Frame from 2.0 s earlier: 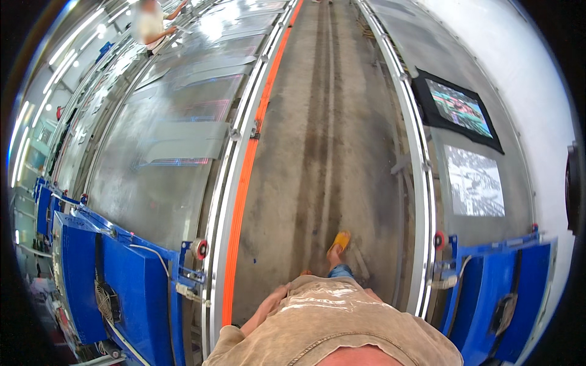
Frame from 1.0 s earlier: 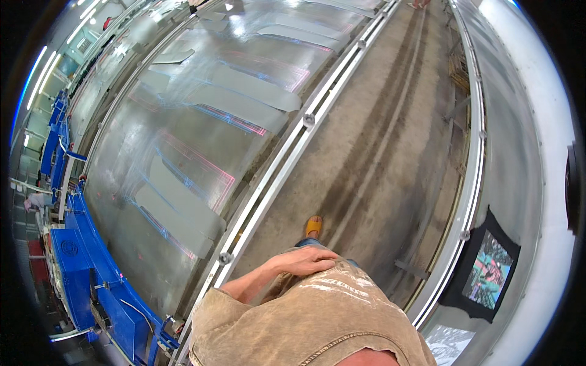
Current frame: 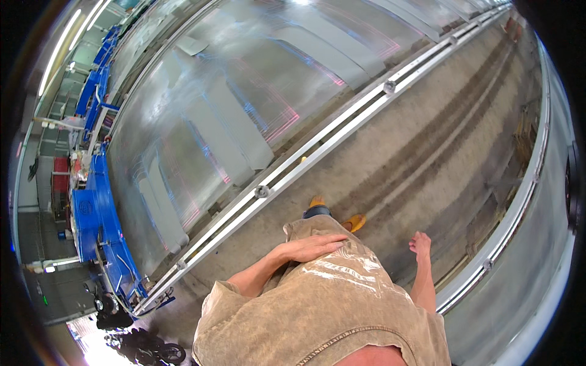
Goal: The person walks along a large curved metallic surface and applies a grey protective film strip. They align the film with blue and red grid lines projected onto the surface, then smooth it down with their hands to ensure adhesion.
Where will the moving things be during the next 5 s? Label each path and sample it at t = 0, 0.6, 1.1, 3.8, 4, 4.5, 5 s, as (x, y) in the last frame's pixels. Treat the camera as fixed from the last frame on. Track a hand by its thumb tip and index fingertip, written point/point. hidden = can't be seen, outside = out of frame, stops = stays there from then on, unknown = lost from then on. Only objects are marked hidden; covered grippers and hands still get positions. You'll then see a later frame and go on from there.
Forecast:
left hand: (338, 247)/(345, 237) (378, 179)/(388, 181) (415, 139)/(418, 145) unknown
right hand: (414, 232)/(411, 236) (396, 219)/(396, 223) (415, 206)/(413, 211) unknown

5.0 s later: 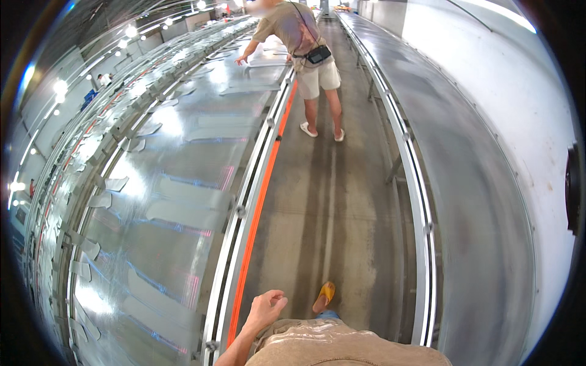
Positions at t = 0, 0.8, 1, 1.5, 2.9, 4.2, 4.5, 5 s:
left hand: (285, 301)/(281, 295) (323, 187)/(323, 193) (327, 176)/(328, 182) (345, 132)/(342, 136) (344, 77)/(341, 80) (345, 63)/(344, 65) (344, 63)/(342, 65) (331, 55)/(329, 57)
right hand: (351, 330)/(353, 332) (368, 251)/(368, 255) (368, 241)/(368, 245) (359, 147)/(359, 151) (378, 75)/(381, 76) (365, 62)/(368, 62) (360, 58)/(362, 57) (344, 53)/(345, 53)

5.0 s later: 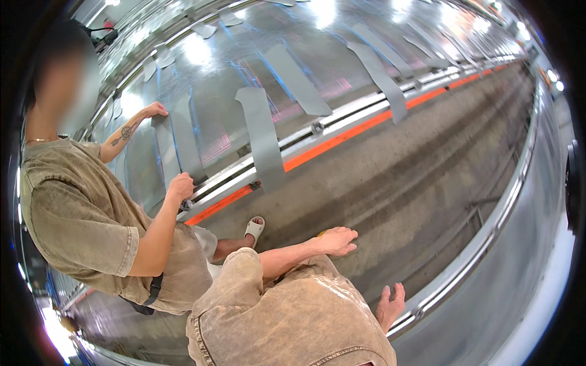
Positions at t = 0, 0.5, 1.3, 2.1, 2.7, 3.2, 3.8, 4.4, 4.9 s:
left hand: (352, 249)/(352, 239) (348, 215)/(342, 212) (402, 162)/(396, 164) (437, 105)/(430, 104) (469, 102)/(467, 104) (494, 90)/(492, 91) (503, 82)/(502, 84) (506, 77)/(505, 79) (518, 68)/(517, 68)
right hand: (387, 289)/(397, 286) (405, 238)/(409, 234) (458, 197)/(458, 201) (476, 159)/(473, 165) (500, 141)/(498, 146) (513, 120)/(511, 121) (519, 116)/(519, 119) (523, 98)/(522, 99) (521, 100)/(520, 102)

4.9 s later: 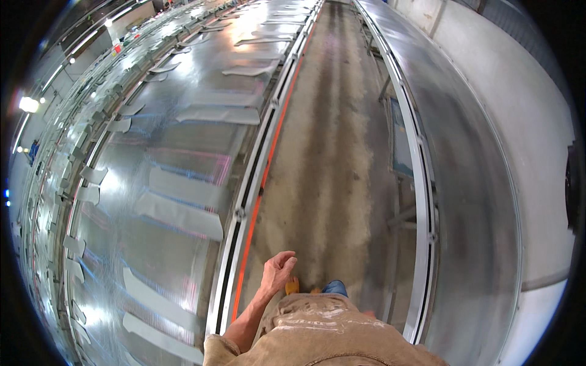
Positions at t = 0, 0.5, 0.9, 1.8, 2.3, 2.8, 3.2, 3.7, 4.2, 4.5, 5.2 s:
left hand: (293, 260)/(292, 255) (268, 136)/(270, 135) (260, 92)/(260, 95) (260, 76)/(261, 78) (227, 79)/(228, 81) (212, 74)/(211, 75) (210, 73)/(210, 75) (208, 76)/(207, 79) stops
right hand: (357, 312)/(358, 314) (349, 183)/(351, 188) (311, 87)/(310, 90) (269, 66)/(267, 73) (283, 59)/(284, 62) (278, 62)/(279, 63) (279, 59)/(280, 60) (280, 64)/(282, 65) stops

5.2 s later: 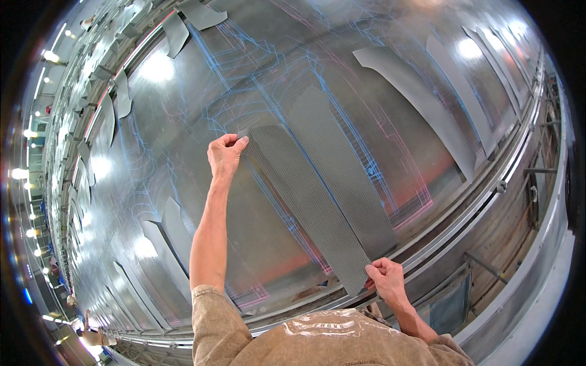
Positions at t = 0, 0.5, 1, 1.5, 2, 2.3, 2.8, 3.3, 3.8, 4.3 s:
left hand: (245, 139)/(238, 139) (245, 139)/(238, 139) (246, 138)/(240, 139) (246, 141)/(240, 142) (244, 140)/(235, 139) (241, 137)/(231, 134) (237, 136)/(226, 134) (242, 135)/(233, 135) stops

